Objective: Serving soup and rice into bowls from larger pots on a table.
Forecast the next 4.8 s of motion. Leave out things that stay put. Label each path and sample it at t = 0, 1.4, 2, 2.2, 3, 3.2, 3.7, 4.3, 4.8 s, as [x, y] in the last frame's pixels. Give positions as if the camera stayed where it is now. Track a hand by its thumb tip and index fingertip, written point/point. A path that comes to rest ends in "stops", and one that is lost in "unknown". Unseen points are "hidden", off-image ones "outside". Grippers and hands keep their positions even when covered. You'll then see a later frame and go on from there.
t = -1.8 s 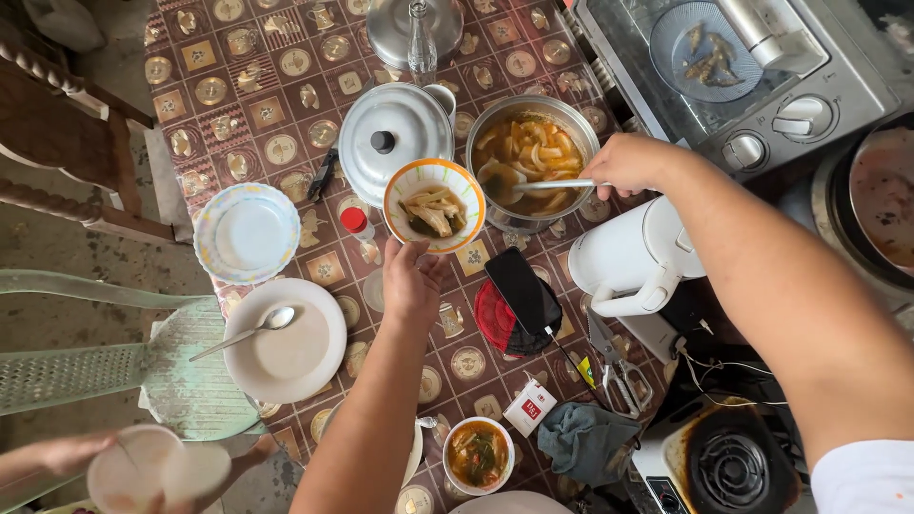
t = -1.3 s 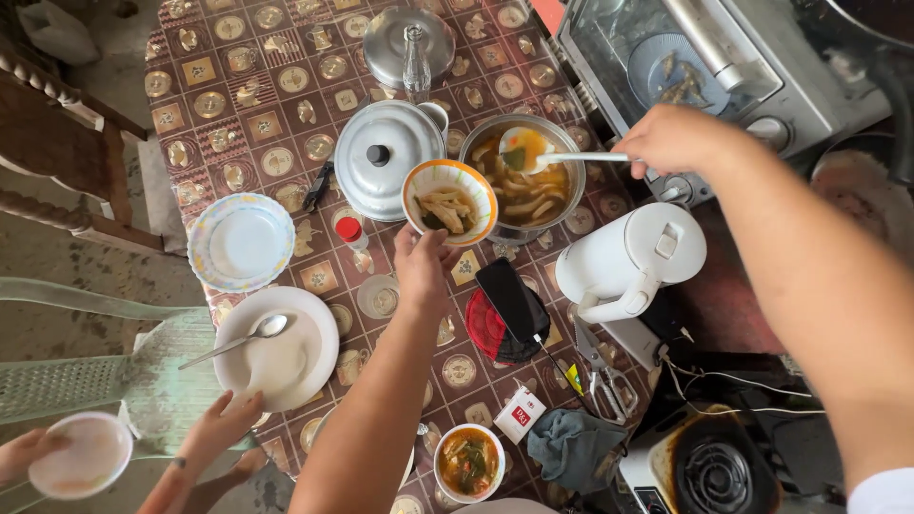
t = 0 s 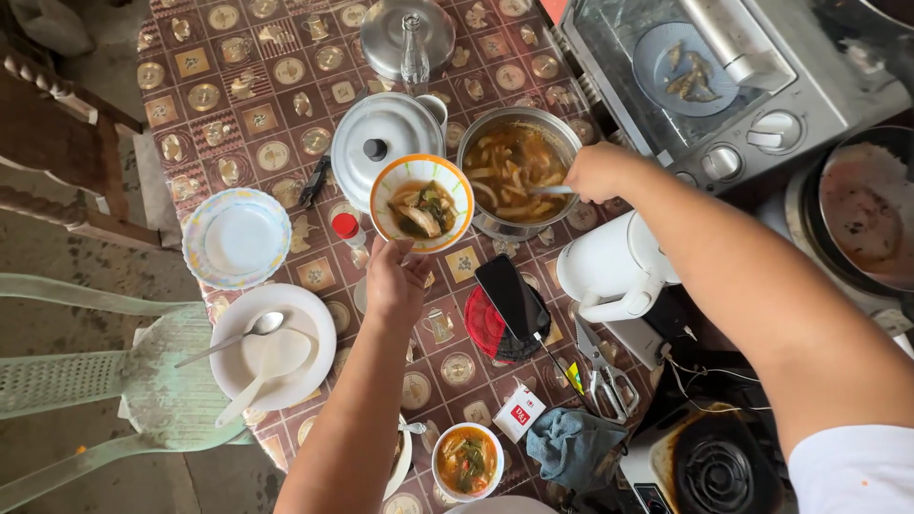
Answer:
orange-rimmed bowl: [421, 203] [431, 209] [489, 188] [496, 188] [436, 201] [436, 205] [450, 203] [475, 184] [449, 190]
white ladle: [550, 190] [558, 179] [590, 153] [579, 154] [563, 169] [564, 178] [577, 158] [585, 135] [567, 172]
left hand: [404, 243]/[404, 220] [415, 245]/[410, 227] [475, 218]/[468, 201] [478, 214]/[479, 201] [421, 239]/[418, 223] [418, 241]/[416, 228] [434, 234]/[428, 217] [457, 216]/[453, 198] [429, 226]/[426, 208]
right hand: [575, 184]/[574, 190] [596, 174]/[581, 179] [658, 145]/[632, 149] [646, 158]/[620, 153] [602, 168]/[589, 168] [598, 172]/[590, 177] [635, 155]/[617, 157] [657, 148]/[630, 140] [605, 173]/[597, 173]

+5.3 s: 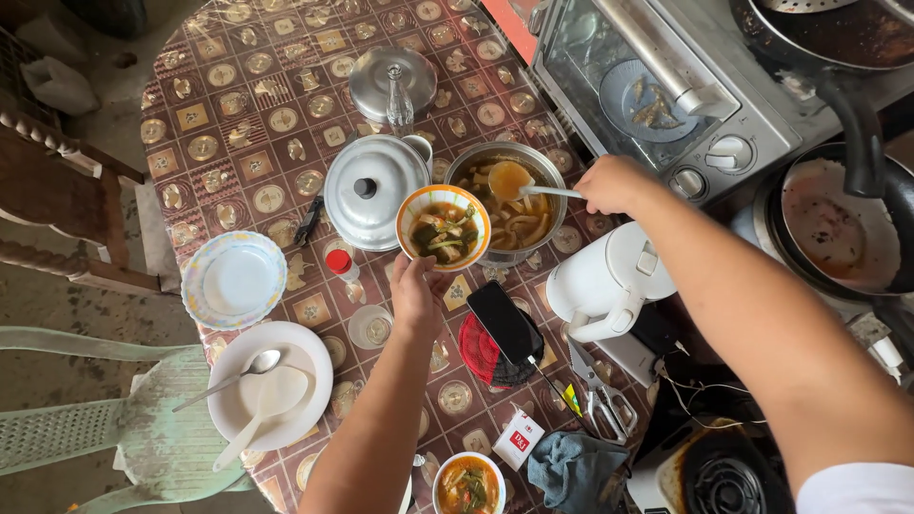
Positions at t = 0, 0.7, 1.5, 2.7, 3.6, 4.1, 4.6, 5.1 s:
orange-rimmed bowl: [443, 227] [464, 219] [459, 223] [450, 319] [431, 364] [443, 366] stops
white ladle: [546, 190] [548, 173] [560, 185] [565, 243] [559, 233] [596, 221] [654, 239] [666, 279]
aluminum pot lid with black knob: [374, 190] [374, 190] [374, 190] [374, 190] [374, 190] [392, 194] [403, 178] [522, 205]
left hand: [428, 257]/[425, 240] [447, 245]/[448, 234] [445, 252]/[448, 247] [445, 355]/[443, 342] [432, 388]/[391, 379] [392, 198]/[389, 186] [385, 153]/[384, 145] [527, 181]/[535, 174]
right hand: [583, 189]/[578, 196] [595, 171]/[580, 172] [595, 184]/[591, 193] [612, 243]/[610, 248] [624, 248]/[606, 242] [664, 269]/[645, 246] [706, 308]/[692, 279] [712, 385]/[706, 336]

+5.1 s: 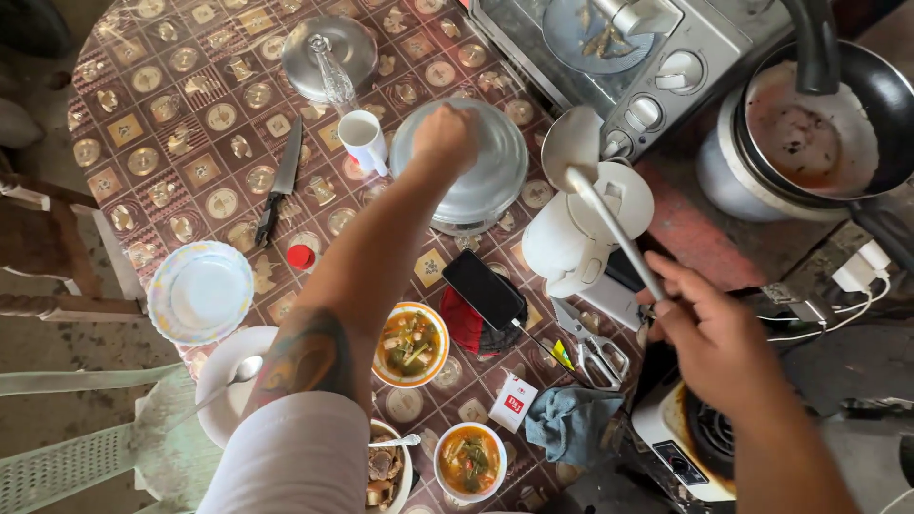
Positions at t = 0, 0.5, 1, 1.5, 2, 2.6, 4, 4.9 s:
white ladle: [600, 208] [510, 158] [482, 143] [478, 198] stops
aluminum pot lid with black knob: [464, 160] [476, 145] stops
blue cloth: [571, 423] [571, 423] [571, 423] [571, 423] [581, 390] [597, 412] [634, 386] [485, 299]
kitchen scissors: [590, 346] [590, 346] [590, 346] [590, 346] [590, 346] [590, 346] [614, 310] [254, 174]
left hand: [464, 134]/[472, 125] [413, 173]/[393, 130] [409, 403]/[400, 388] outside outside [572, 367]/[567, 360] [604, 321]/[590, 319] [232, 179]/[229, 177]
right hand: [660, 305]/[651, 259] [501, 225]/[510, 189] [475, 205]/[486, 172] [548, 348]/[540, 329] [600, 417]/[574, 401] [628, 417]/[613, 400] [681, 409]/[661, 389] [432, 288]/[418, 256]

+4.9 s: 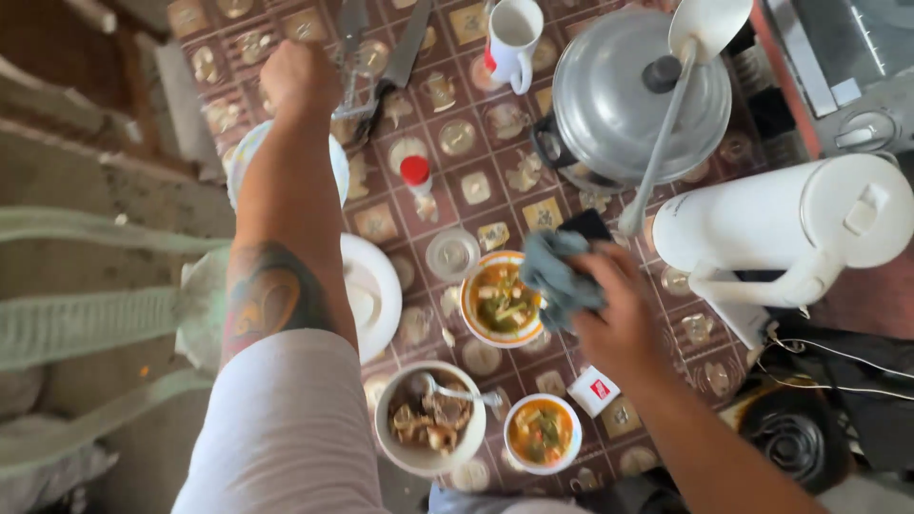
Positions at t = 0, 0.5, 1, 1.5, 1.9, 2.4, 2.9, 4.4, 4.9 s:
blue cloth: [560, 276] [555, 94] stops
white and red cigarette pack: [594, 390] [594, 390] [612, 357] [666, 328] [731, 325] stops
small white bowl of orange soup: [543, 433] [543, 433] [543, 433] [543, 433] [543, 433] [559, 405] [573, 387] hidden hidden
left hand: [322, 71]/[317, 66] [339, 67]/[325, 62] [407, 351]/[396, 342] outside/[546, 500] outside/[555, 506] outside outside outside outside
right hand: [575, 302]/[571, 259] [520, 198]/[513, 174] [616, 382]/[605, 362] [671, 360]/[672, 325] [639, 387]/[631, 372] [591, 389]/[586, 380] [605, 372]/[601, 362] outside outside

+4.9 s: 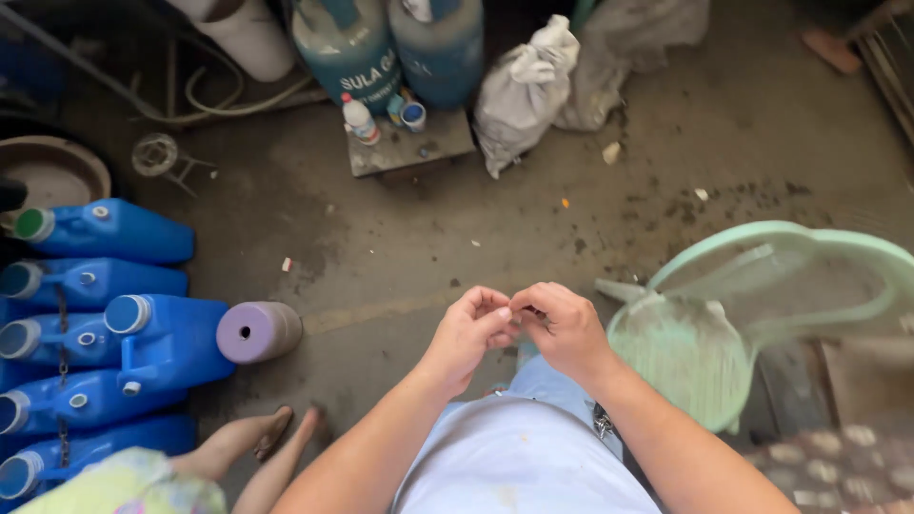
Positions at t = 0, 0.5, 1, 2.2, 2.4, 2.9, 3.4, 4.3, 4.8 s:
small yellow wrapper: [503, 269] [354, 102] outside hidden hidden hidden hidden hidden hidden
plain white deep plate: [834, 459] [834, 459] [834, 459] [834, 459] [834, 459] outside outside outside outside
metal spoon: [839, 428] [839, 428] [839, 428] [839, 428] [839, 428] [765, 491] outside outside outside
white plastic rice paddle: [796, 437] [796, 437] [796, 437] [796, 437] [796, 437] outside outside outside outside
left hand: [503, 307]/[505, 299] [353, 108]/[351, 103] outside [611, 323]/[631, 329] [746, 444]/[784, 452] [763, 493]/[771, 482] outside outside outside
right hand: [521, 312]/[518, 306] [364, 108]/[351, 98] [422, 62]/[421, 60] [494, 348]/[508, 355] [620, 421]/[632, 430] [710, 485]/[711, 495] outside outside outside

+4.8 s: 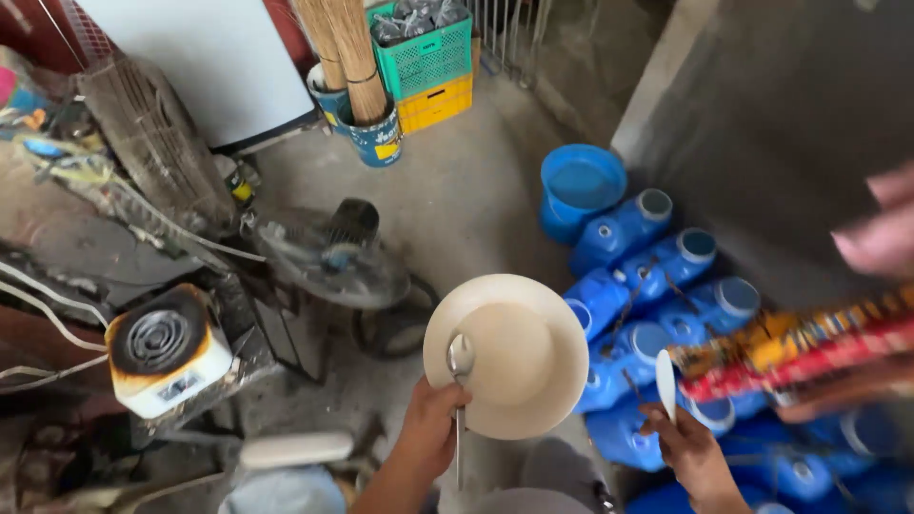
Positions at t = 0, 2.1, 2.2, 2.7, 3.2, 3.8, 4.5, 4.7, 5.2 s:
plain white deep plate: [506, 356] hidden [187, 411] [180, 383] [167, 310] [190, 256] [185, 234] [163, 242] [63, 250]
metal spoon: [460, 400] hidden [161, 481] [154, 438] [153, 366] [176, 310] [179, 283] [157, 291] [80, 302]
white plastic rice paddle: [667, 388] [62, 107] [13, 90] outside [153, 128] [189, 134] [226, 140] [200, 143] [148, 139]
right hand: [657, 417]/[644, 411] [25, 92]/[17, 83] outside outside [59, 79]/[51, 75] [155, 99]/[153, 100] [165, 93]/[165, 99] [140, 100]/[141, 100] [108, 83]/[111, 88]

